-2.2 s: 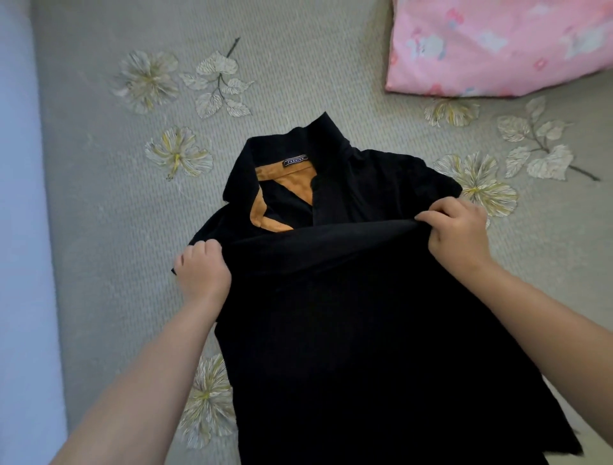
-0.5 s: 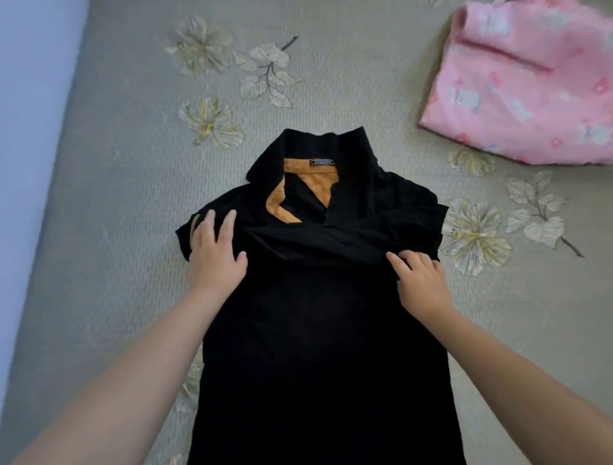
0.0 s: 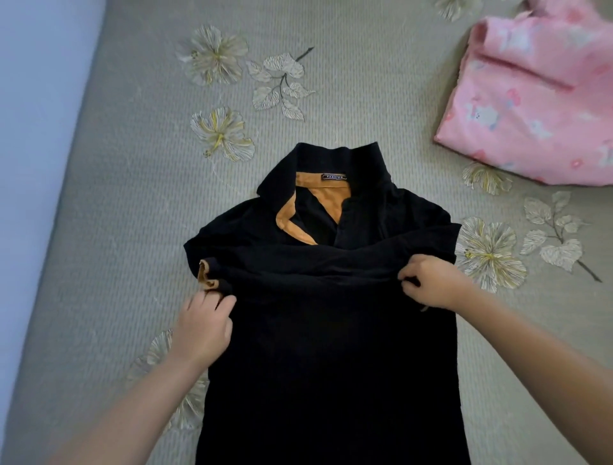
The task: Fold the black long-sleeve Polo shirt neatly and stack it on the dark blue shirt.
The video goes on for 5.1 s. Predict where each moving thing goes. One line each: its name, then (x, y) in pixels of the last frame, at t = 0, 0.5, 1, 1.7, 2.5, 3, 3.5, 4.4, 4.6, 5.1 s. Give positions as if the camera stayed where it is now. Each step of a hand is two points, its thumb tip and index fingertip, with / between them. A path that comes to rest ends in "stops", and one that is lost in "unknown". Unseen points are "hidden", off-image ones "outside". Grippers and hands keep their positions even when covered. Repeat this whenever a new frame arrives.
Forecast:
black polo shirt with orange trim: (328, 321) (326, 316) (331, 337) (319, 321) (321, 420) outside (326, 383) (330, 320) (325, 311) (275, 357)
left hand: (222, 321)/(223, 316) (268, 448)/(267, 401) outside outside outside outside (154, 320)/(159, 304) (384, 319)/(401, 298) (423, 300)/(453, 287) (303, 274)/(321, 270)
right hand: (398, 281)/(392, 272) (423, 430)/(432, 388) (463, 459)/(470, 450) (403, 411)/(385, 385) outside outside (478, 319)/(471, 312) (416, 389)/(423, 406) (425, 393)/(436, 409) (290, 443)/(296, 449)

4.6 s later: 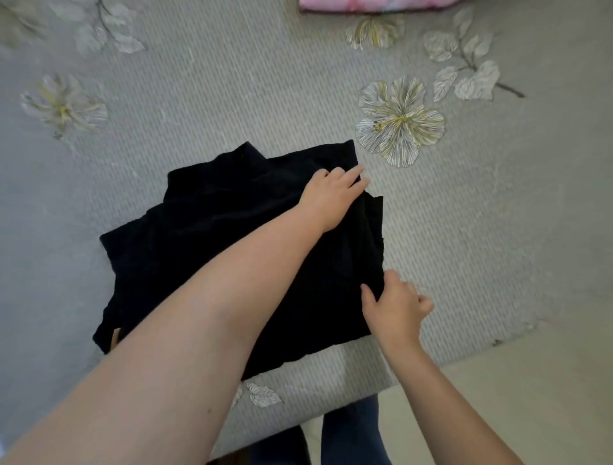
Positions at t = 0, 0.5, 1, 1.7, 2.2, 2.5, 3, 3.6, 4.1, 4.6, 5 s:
black polo shirt with orange trim: (244, 244) (126, 329) (155, 305) (221, 275) outside hidden hidden hidden hidden hidden hidden
left hand: (343, 193)/(369, 167) (164, 213)/(186, 201) (96, 328)/(110, 289) (190, 311)/(214, 283) (449, 308)/(529, 273) outside unknown
right hand: (368, 279)/(378, 289) (218, 374)/(212, 377) (134, 401)/(178, 340) (267, 351)/(269, 304) outside unknown

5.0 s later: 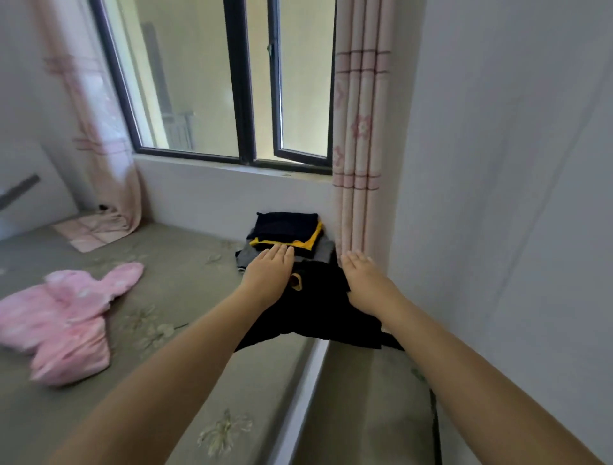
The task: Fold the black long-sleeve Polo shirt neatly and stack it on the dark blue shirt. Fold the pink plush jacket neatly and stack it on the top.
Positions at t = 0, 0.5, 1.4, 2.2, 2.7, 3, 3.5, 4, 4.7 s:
black polo shirt with orange trim: (314, 305) (267, 250) (286, 250) hidden hidden hidden (265, 238) stops
pink plush hooded jacket: (65, 314) (65, 314) (65, 314) (65, 314) (79, 311) (90, 314) (192, 300) (212, 292) (220, 293)
left hand: (281, 265)/(294, 236) (244, 207)/(247, 192) (269, 242)/(272, 230) (160, 344)/(142, 352) (136, 383)/(116, 405) (136, 383)/(120, 406) (210, 347)/(213, 349) (201, 325)/(189, 336) (230, 367)/(230, 370)
right hand: (351, 279)/(342, 245) (283, 214)/(275, 198) (292, 235)/(288, 228) (182, 317)/(168, 314) (97, 356)/(77, 348) (132, 346)/(134, 347) (250, 322)/(250, 330) (227, 294)/(222, 297) (263, 308)/(262, 309)

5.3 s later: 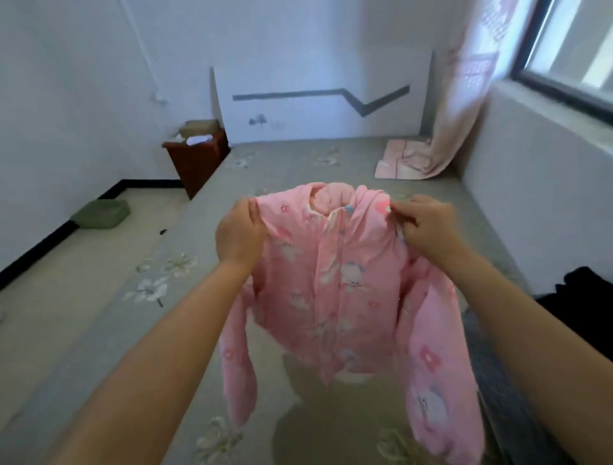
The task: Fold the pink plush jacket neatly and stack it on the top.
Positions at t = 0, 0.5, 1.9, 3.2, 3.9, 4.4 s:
pink plush hooded jacket: (330, 283) (223, 391) (251, 353) (246, 348) (253, 333) (249, 322)
left hand: (246, 199)/(248, 212) (161, 350)/(170, 328) (194, 366)/(187, 365) (212, 341)/(215, 331) (236, 313)/(231, 312) (236, 313)/(232, 310)
right hand: (394, 213)/(386, 204) (320, 356)/(291, 307) (274, 394)/(284, 375) (279, 323)/(279, 318) (290, 277)/(295, 275) (282, 270)/(272, 262)

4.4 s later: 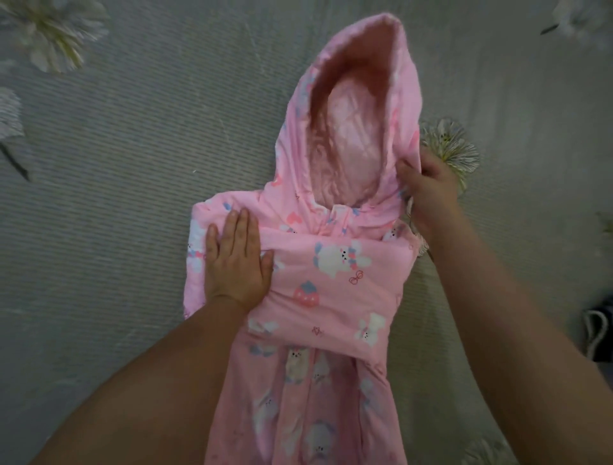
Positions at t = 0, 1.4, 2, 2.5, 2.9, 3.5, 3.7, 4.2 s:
pink plush hooded jacket: (306, 292) (292, 448) outside (279, 463) (280, 464) outside outside outside
left hand: (266, 249)/(244, 223) outside/(248, 453) outside outside outside outside outside outside
right hand: (396, 170)/(388, 147) (391, 386)/(378, 369) outside outside outside outside outside outside

